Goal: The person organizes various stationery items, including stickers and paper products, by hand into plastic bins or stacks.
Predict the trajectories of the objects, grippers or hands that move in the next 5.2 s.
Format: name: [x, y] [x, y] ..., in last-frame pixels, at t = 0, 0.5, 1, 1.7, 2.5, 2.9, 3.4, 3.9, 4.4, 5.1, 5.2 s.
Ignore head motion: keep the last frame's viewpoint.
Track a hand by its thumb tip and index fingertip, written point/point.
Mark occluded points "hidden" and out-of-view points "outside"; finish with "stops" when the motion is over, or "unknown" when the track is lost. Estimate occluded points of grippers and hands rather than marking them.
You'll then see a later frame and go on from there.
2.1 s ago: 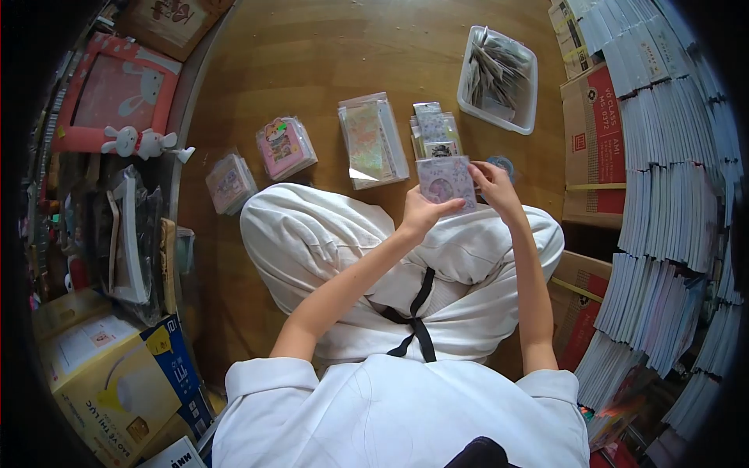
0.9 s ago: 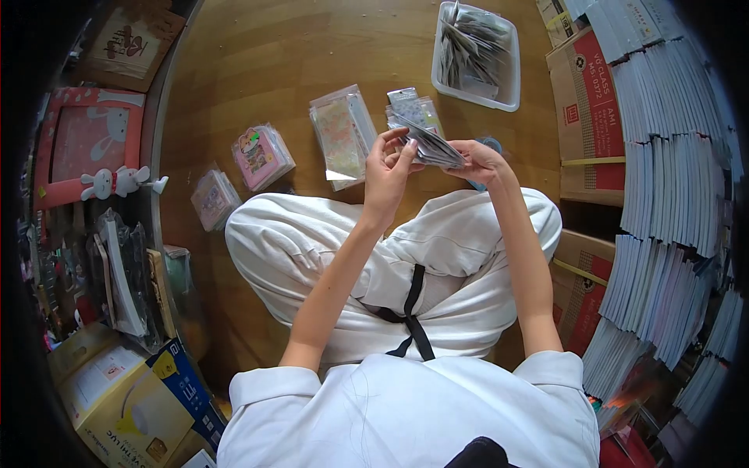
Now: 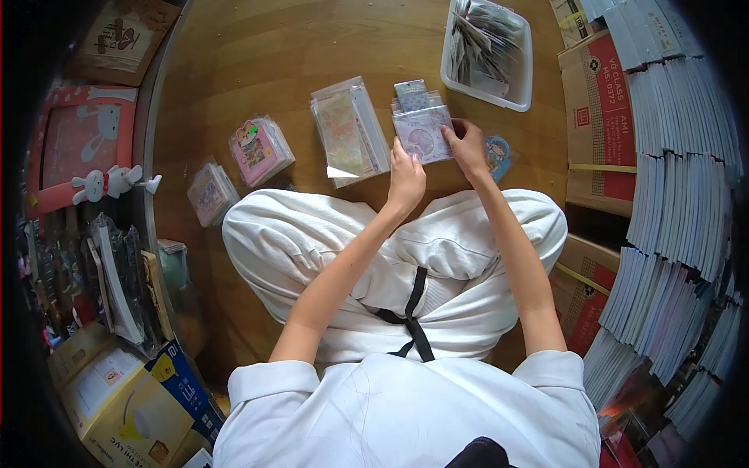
blue sticker pack: [494, 158] [494, 158] [484, 164] [492, 147] [432, 130] stops
white plastic bin: [487, 54] [487, 54] [487, 54] [487, 54] [487, 54] [488, 48] [527, 75] [556, 114] [548, 111] stops
bunch of small sticker packets: [485, 46] [485, 46] [485, 46] [485, 46] [485, 46] [486, 41] [526, 69] [555, 105] stops
left hand: [414, 156]/[395, 136] [422, 159]/[426, 133] [426, 164]/[436, 141] [437, 157]/[435, 146] [429, 155]/[432, 141] [434, 153]/[434, 139] [429, 155]/[432, 142] [440, 165]/[450, 156] [436, 165]/[447, 156] [370, 257]/[376, 246] [267, 294]/[259, 282]
right hand: [443, 127]/[447, 123] [445, 128]/[453, 123] [495, 136]/[514, 131] [511, 129]/[519, 125] [430, 112]/[448, 110] [492, 100]/[498, 85] [527, 130]/[528, 126] [539, 142]/[568, 118] [517, 122]/[528, 129] [522, 144]/[536, 127] [540, 162]/[555, 145]

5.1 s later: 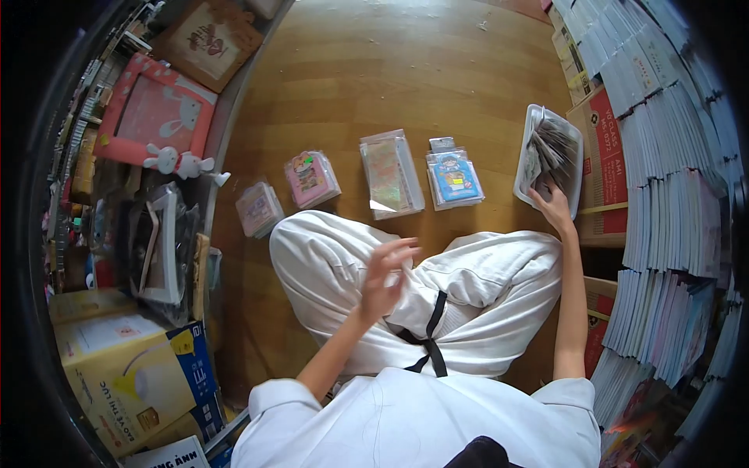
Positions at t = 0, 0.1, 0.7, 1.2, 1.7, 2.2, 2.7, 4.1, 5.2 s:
white plastic bin: [549, 160] [551, 163] [552, 177] [552, 177] [550, 164] [545, 218] [532, 305] [512, 222] [320, 292]
bunch of small sticker packets: [550, 153] [552, 156] [552, 171] [552, 171] [552, 157] [546, 202] [499, 297] [459, 303] [459, 303]
left hand: [405, 266]/[412, 254] [313, 285]/[309, 273] [318, 343]/[314, 337] [329, 367]/[323, 362] [352, 386]/[343, 383] [330, 352]/[320, 349] [324, 339]/[318, 335] [438, 246]/[440, 227] [284, 329]/[279, 317]
right hand: [531, 191]/[544, 177] [546, 204]/[559, 191] [590, 250]/[588, 248] [601, 154]/[610, 155] [562, 203]/[564, 208] [570, 267]/[570, 258] [545, 365]/[555, 332] [536, 284]/[536, 271] [357, 243]/[337, 221]

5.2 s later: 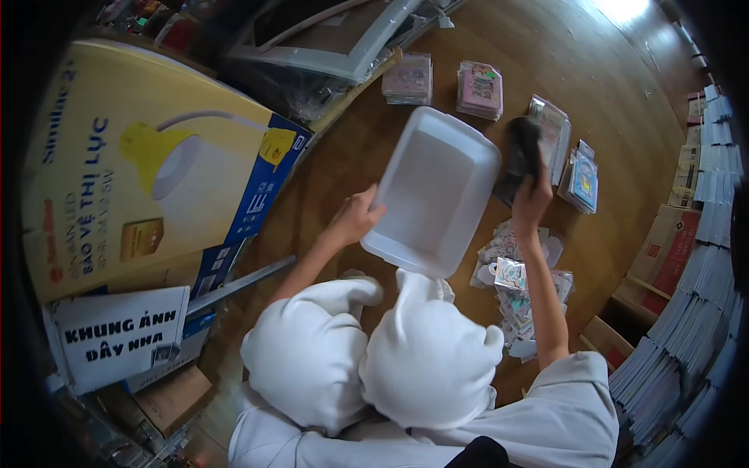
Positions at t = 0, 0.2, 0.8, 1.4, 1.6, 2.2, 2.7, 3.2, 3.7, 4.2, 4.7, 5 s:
white plastic bin: [431, 192] [427, 203] [435, 207] [431, 205] [431, 206] [431, 205] [428, 208] [430, 215] [433, 218] [430, 216] [421, 214] [425, 179]
dark gray cloth: [521, 154] [486, 163] [425, 241] [427, 218] [418, 236] [410, 236] [448, 216] [447, 232] [391, 240] [394, 207] [442, 232] [482, 242]
left hand: [383, 205]/[378, 190] [390, 217]/[383, 196] [390, 219]/[381, 195] [387, 211]/[383, 191] [386, 209]/[382, 190] [389, 211]/[383, 193] [385, 217]/[378, 193] [384, 219]/[381, 197] [384, 215]/[385, 195] [381, 218]/[378, 195] [383, 223]/[378, 194] [395, 238]/[442, 236]
right hand: [529, 175]/[532, 145] [474, 207]/[468, 173] [423, 264]/[402, 249] [411, 238]/[396, 223] [403, 256]/[388, 243] [394, 251]/[389, 246] [444, 222]/[445, 221] [429, 242]/[433, 242] [392, 218]/[381, 222] [397, 196]/[402, 184] [436, 247]/[425, 236] [501, 219]/[500, 203]

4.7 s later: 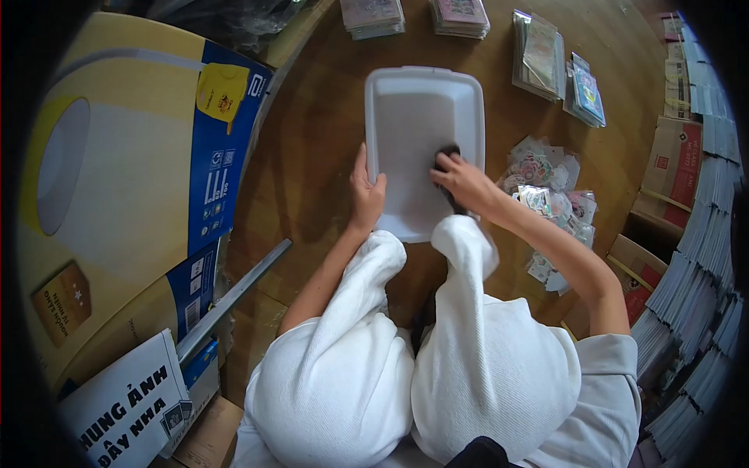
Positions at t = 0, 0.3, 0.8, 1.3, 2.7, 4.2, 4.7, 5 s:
white plastic bin: [424, 153] [424, 109] [448, 122] [420, 139] stops
dark gray cloth: [449, 170] [496, 172] [574, 180] [602, 160] [601, 178] stops
stack of long sticker sheets: [538, 56] [538, 56] [538, 56] [538, 56] [540, 56] [564, 60] [402, 74] [405, 70]
left hand: [384, 172]/[368, 141] [416, 183]/[481, 166] [395, 159]/[395, 88] [386, 159]/[362, 123] [533, 64]/[519, 61] [530, 89]/[528, 43] [398, 100]/[392, 84] [402, 98]/[393, 73]
right hand: [450, 188]/[435, 177] [528, 139]/[526, 120] [597, 185]/[605, 168] [613, 156]/[615, 142] [541, 56]/[548, 68] [549, 94]/[558, 66] [417, 100]/[423, 55] [416, 98]/[428, 54]

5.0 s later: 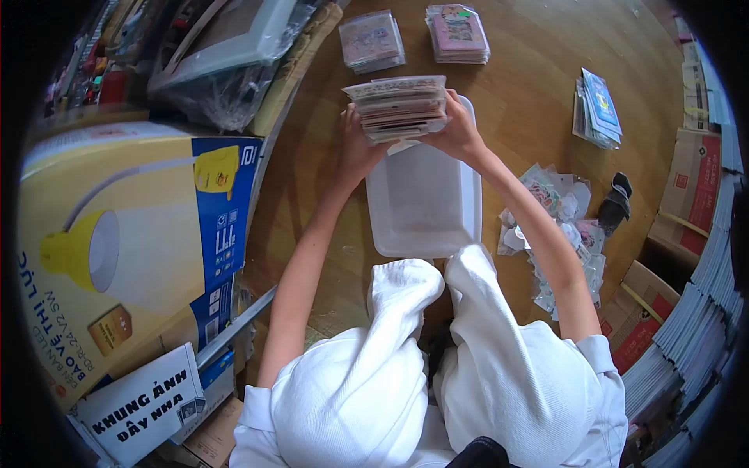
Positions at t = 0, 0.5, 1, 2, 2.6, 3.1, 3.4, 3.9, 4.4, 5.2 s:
stack of long sticker sheets: [399, 110] [400, 97] stops
left hand: [399, 137]/[390, 113] [395, 148]/[376, 99] [396, 143]/[379, 99] [394, 145]/[381, 107] [396, 143]/[377, 103] stops
right hand: [410, 138]/[419, 93] [414, 132]/[437, 81] [424, 138]/[457, 88] [414, 151]/[446, 109] [416, 140]/[443, 97] [423, 158]/[434, 128] [423, 154]/[436, 125] [421, 162]/[426, 133] [424, 157]/[437, 126] [417, 163]/[429, 132]

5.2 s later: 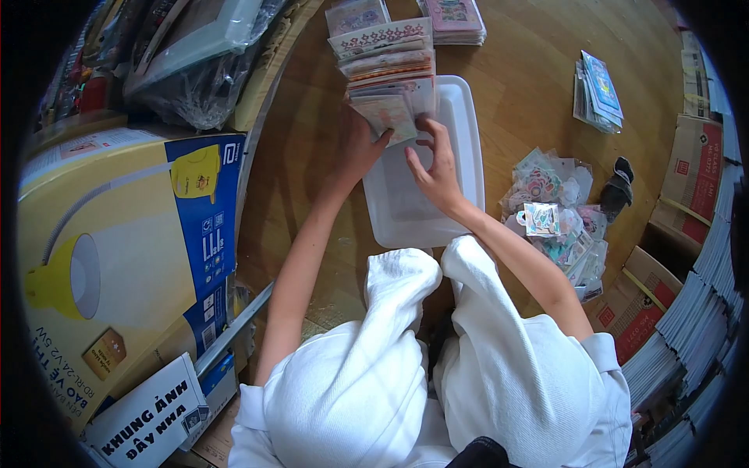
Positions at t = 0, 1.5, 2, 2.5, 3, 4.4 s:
stack of pink sticker packs: [454, 19] [454, 19] [454, 19] [454, 19] [454, 19] [474, 21]
left hand: [389, 135]/[366, 93] [408, 133]/[332, 96] [423, 113]/[333, 88] [386, 113]/[367, 68] [389, 113]/[380, 82] [391, 114]/[380, 81]
right hand: [412, 150]/[425, 118] [390, 161]/[385, 142] [389, 168]/[385, 142] [393, 157]/[386, 141] [400, 162]/[390, 154] [462, 16]/outside

